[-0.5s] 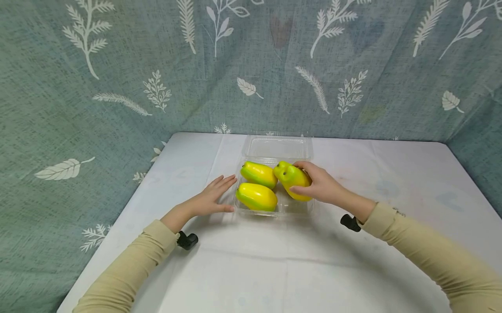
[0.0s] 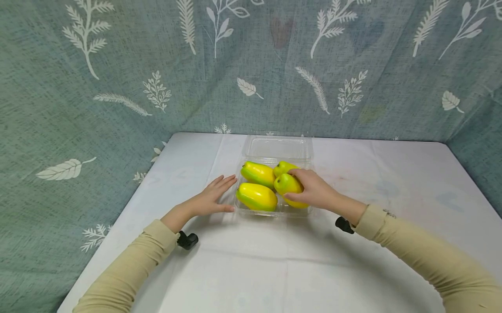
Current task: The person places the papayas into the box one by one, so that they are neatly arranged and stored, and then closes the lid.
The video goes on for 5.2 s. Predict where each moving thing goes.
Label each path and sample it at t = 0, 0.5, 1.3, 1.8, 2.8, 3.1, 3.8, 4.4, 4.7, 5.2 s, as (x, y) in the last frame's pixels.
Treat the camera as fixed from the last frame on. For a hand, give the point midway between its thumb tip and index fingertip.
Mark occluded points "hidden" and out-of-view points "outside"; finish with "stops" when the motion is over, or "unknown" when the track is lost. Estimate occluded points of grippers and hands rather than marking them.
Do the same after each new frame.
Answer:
clear plastic box's hinged lid: (278, 147) (278, 147) (278, 147) (278, 147) (278, 147) (278, 147) (276, 144) (278, 130) stops
right hand: (276, 185) (274, 192) (277, 184) (295, 156) (302, 153) (302, 154) (301, 155) (301, 148) (303, 142) (307, 125)

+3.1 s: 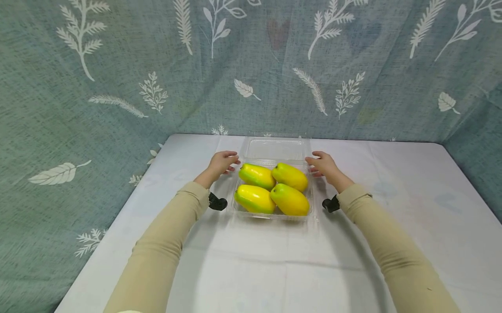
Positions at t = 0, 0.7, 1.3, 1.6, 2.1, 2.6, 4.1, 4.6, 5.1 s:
clear plastic box's hinged lid: (275, 149) (274, 146) (276, 132) (275, 131) (275, 132) (276, 140) (274, 186) (274, 190) (274, 190)
left hand: (229, 155) (232, 156) (229, 151) (229, 148) (227, 135) (222, 138) (220, 201) (222, 209) (220, 212)
right hand: (300, 155) (298, 156) (298, 150) (300, 143) (305, 126) (313, 128) (308, 213) (310, 217) (308, 217)

